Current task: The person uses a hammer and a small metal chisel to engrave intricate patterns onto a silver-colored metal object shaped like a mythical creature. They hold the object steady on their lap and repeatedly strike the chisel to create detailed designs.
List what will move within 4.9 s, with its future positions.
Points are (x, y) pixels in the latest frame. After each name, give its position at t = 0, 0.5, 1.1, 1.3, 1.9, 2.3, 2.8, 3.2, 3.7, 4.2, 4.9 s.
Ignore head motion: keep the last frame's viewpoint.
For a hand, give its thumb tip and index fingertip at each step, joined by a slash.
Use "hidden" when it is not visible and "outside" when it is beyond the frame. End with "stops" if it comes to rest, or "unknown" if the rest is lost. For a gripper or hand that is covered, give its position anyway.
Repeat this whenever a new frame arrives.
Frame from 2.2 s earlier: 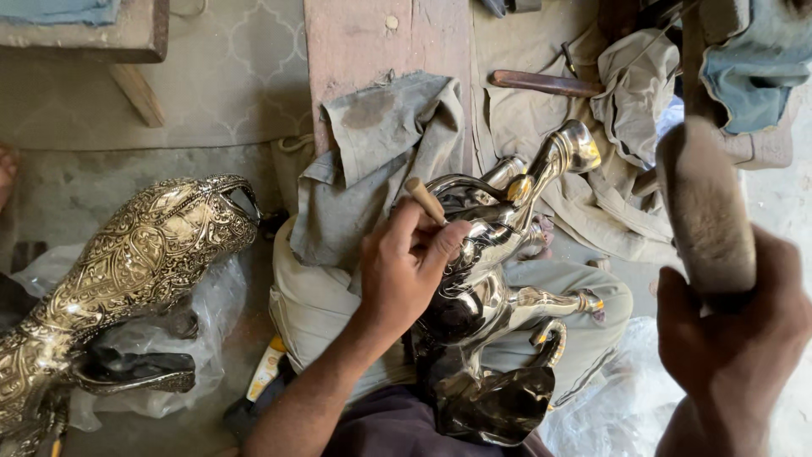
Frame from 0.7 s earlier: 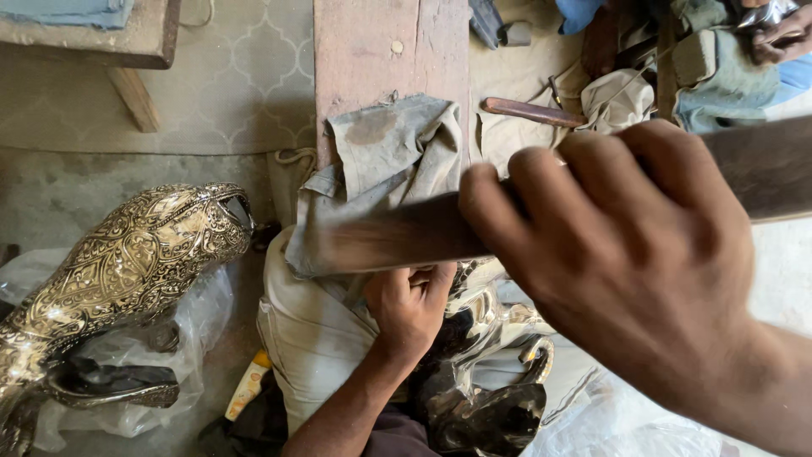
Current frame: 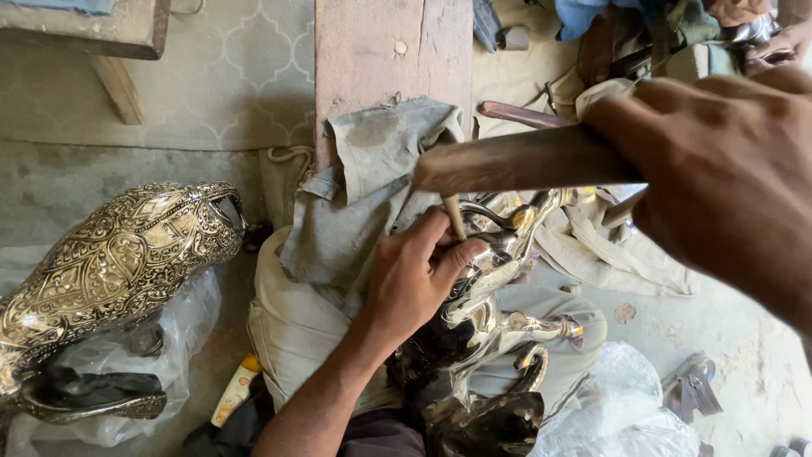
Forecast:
wooden mallet stick: (596, 152) (675, 170) (642, 272) (644, 281) (630, 202) (614, 222) (691, 230) (700, 238) (630, 166) (580, 156) (535, 111)
small chisel: (455, 218) (503, 217) (556, 245) (565, 250) (478, 227) (468, 250) (452, 205) (528, 228) (495, 210) (446, 213) (407, 235)
smooth shiny metal elephant statue: (463, 317) (466, 314) (468, 321) (467, 322) (477, 325) (482, 331) (481, 316) (483, 317) (485, 316) (479, 318) (474, 316)
left hand: (481, 244)/(460, 238) (505, 253)/(485, 230) (513, 240)/(530, 240) (527, 240)/(543, 240) (495, 253)/(473, 243) (493, 256)/(472, 248) (474, 241)/(457, 222) (514, 262)/(521, 218) (504, 250)/(483, 224) (471, 236)/(449, 226) (446, 241)/(423, 238)
right hand: (631, 152)/(604, 122) (697, 188)/(687, 135) (650, 318)/(658, 277) (654, 310)/(667, 279) (682, 218)/(680, 176) (650, 233)/(641, 166) (651, 280)/(690, 263) (654, 289)/(670, 262) (636, 218)/(650, 171) (599, 152)/(611, 155) (534, 87)/(515, 68)

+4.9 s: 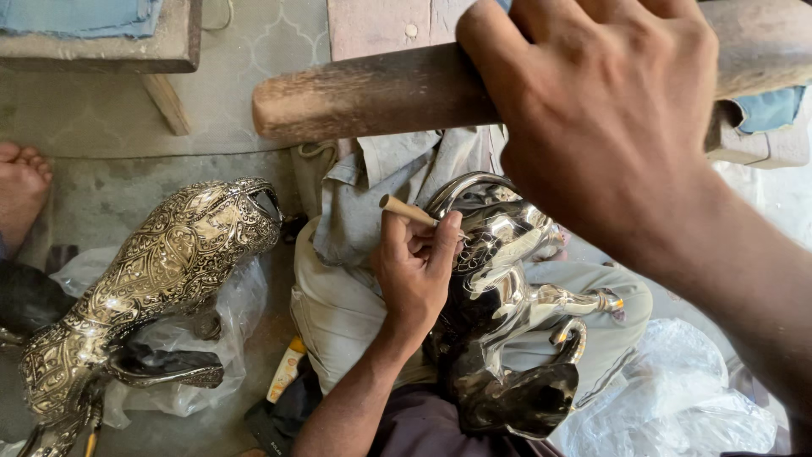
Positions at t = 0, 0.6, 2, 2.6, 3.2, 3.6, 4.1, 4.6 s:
wooden mallet stick: (520, 76) (562, 95) (679, 213) (632, 153) (644, 196) (658, 337) (643, 334) (647, 332)
small chisel: (416, 215) (448, 197) (559, 216) (488, 197) (404, 203) (324, 305) (358, 326) (370, 337)
smooth shiny metal elephant statue: (492, 294) (503, 296) (504, 302) (507, 303) (495, 297) stops
left hand: (454, 218)/(432, 217) (481, 215)/(459, 218) (546, 235)/(557, 213) (513, 224)/(487, 214) (440, 218)/(423, 204) (344, 305)/(330, 298) (381, 332)/(367, 319) (394, 343)/(381, 327)
right hand: (517, 51)/(495, 33) (572, 79)/(554, 50) (680, 253)/(703, 225) (657, 158)/(645, 136) (662, 228)/(683, 194) (620, 334)/(619, 335) (610, 327)/(610, 328) (612, 330)/(609, 331)

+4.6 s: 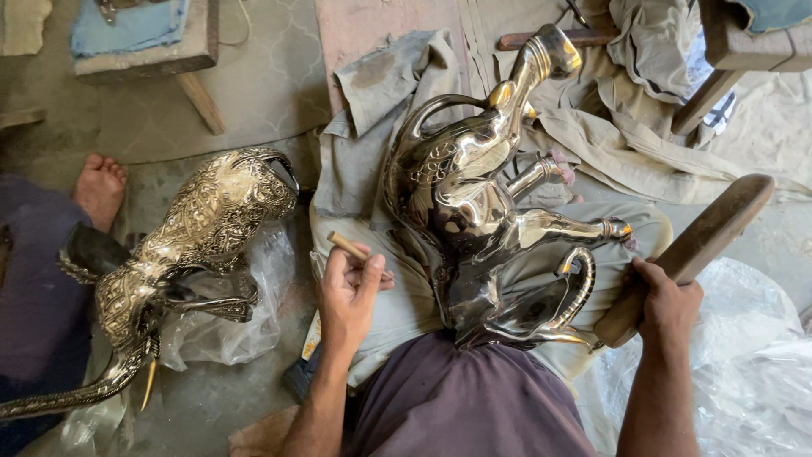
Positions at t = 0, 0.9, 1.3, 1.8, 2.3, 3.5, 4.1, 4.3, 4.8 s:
wooden mallet stick: (685, 260) (630, 265) (618, 256) (632, 257) (580, 278) (614, 117) (586, 124) (591, 129) (605, 242)
small chisel: (358, 254) (547, 179) (556, 183) (557, 182) (549, 204) (474, 150) (469, 149) (483, 145) (540, 187)
smooth shiny metal elephant statue: (476, 216) (499, 221) (500, 222) (503, 219) (497, 228) (496, 207) (494, 204) (501, 204) (504, 225)
left hand: (379, 257)/(370, 248) (524, 189)/(551, 167) (527, 183)/(554, 170) (527, 187)/(544, 175) (522, 193)/(542, 192) (493, 165)/(483, 142) (487, 164)/(469, 152) (495, 163)/(488, 132) (506, 186)/(527, 182)
right hand: (642, 263)/(641, 267) (597, 301)/(624, 274) (605, 292)/(633, 262) (595, 302)/(621, 267) (582, 317)/(604, 278) (637, 146)/(652, 99) (645, 147)/(623, 97) (630, 164)/(626, 114) (606, 269)/(627, 242)

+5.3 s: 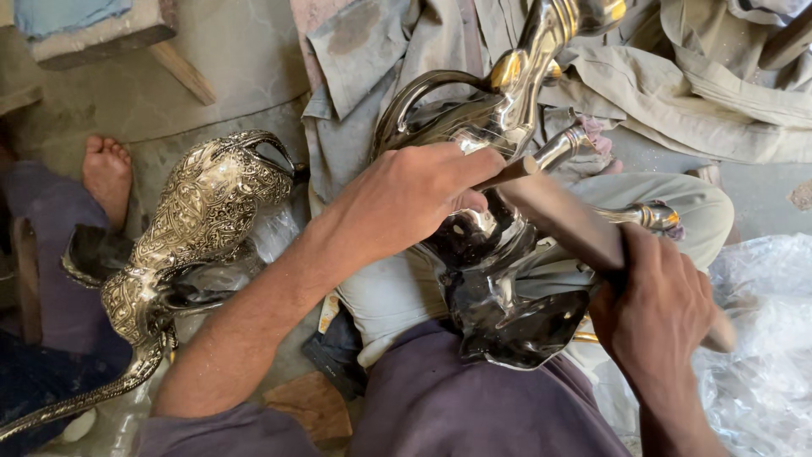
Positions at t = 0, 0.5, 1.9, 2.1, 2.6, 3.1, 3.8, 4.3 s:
wooden mallet stick: (603, 248) (664, 183) (548, 230) (650, 191) (647, 288) (646, 266) (679, 266) (711, 258)
small chisel: (502, 175) (502, 171) hidden (420, 176) (561, 180) (564, 188) (554, 189) (547, 179)
smooth shiny metal elephant statue: (482, 228) (478, 225) (447, 147) (461, 226) (487, 236) (493, 235) (485, 235) (484, 235)
left hand: (490, 207)/(500, 162) (472, 201)/(477, 175) (438, 198)/(419, 183) (436, 174)/(419, 153) (516, 170)/(571, 158) (523, 170)/(548, 169) (513, 177)/(553, 163) (500, 163)/(553, 150)
right hand: (611, 278)/(628, 232) (641, 245)/(663, 195) (646, 207)/(619, 122) (704, 210)/(734, 158) (595, 319)/(621, 290) (595, 322)/(631, 281) (603, 303)/(663, 269) (618, 286)/(697, 255)

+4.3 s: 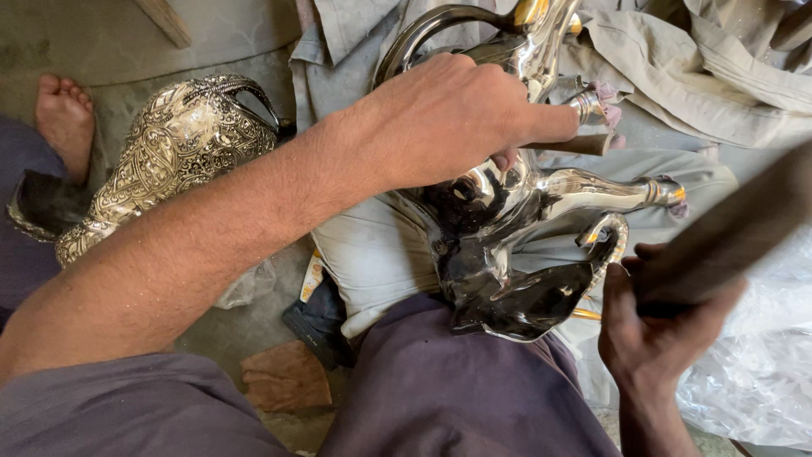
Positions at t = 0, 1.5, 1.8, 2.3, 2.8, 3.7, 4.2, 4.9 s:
wooden mallet stick: (717, 241) (699, 116) (681, 89) (632, 99) (655, 83) outside (547, 96) (622, 65)
small chisel: (567, 146) (527, 109) (507, 100) (393, 110) (520, 105) (471, 99) (424, 138) (351, 197)
smooth shiny metal elephant statue: (492, 203) (479, 191) (476, 190) (463, 182) (464, 186) (462, 191) (446, 206) (404, 196)
left hand: (517, 126)/(579, 113) (473, 122)/(519, 87) (453, 120)/(495, 87) (432, 127)/(413, 114) (493, 127)/(506, 88) (464, 130)/(463, 103) (431, 145)/(410, 132) (388, 179)/(345, 177)
right hand: (619, 267)/(702, 239) (670, 186)/(745, 126) (702, 150)/(726, 95) (715, 137)/(706, 49) (728, 122)/(723, 84) (705, 97)/(723, 20) (641, 113)/(615, 40) (747, 100)/(702, 12)

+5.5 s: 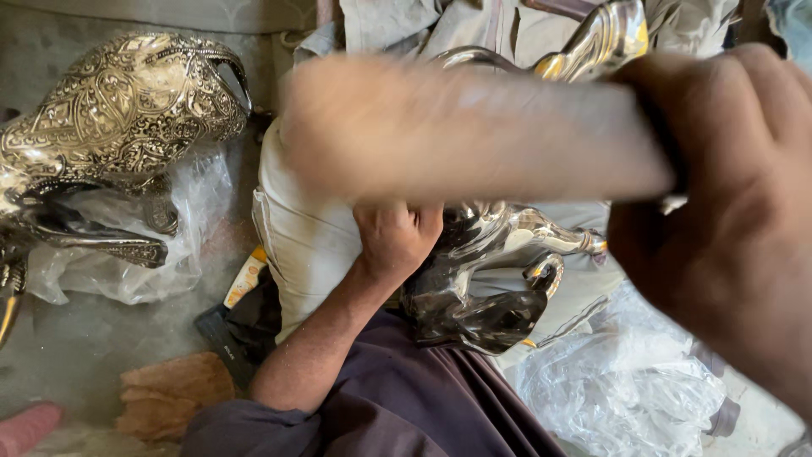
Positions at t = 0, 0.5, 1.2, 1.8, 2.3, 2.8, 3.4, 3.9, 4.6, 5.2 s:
wooden mallet stick: (533, 137) (623, 145) (728, 166) (614, 130) (570, 207) (620, 124) (616, 137) (620, 167) (658, 197) (648, 221)
small chisel: hidden hidden (562, 152) (478, 145) (445, 157) (412, 169) (457, 149) (469, 140) (452, 206) hidden
smooth shiny metal elephant statue: (467, 235) (470, 223) (479, 220) (468, 221) (461, 134) (462, 213) (461, 219) (478, 223) (504, 237) (490, 241)
left hand: (442, 180)/(421, 174) (472, 169)/(465, 155) (512, 149)/(558, 132) (489, 167)/(490, 123) (450, 179)/(439, 161) (444, 167)/(421, 155) (473, 164)/(466, 137) (480, 163)/(470, 140) (479, 199)/(462, 194) (476, 199)/(473, 179)
right hand: (647, 153)/(637, 87) (729, 186)/(714, 119) (657, 215)/(679, 186) (704, 160)/(706, 122) (647, 208)/(650, 138) (698, 154)/(684, 98) (712, 161)/(716, 94) (680, 203)/(684, 159) (687, 190)/(688, 174) (701, 248)/(727, 197)

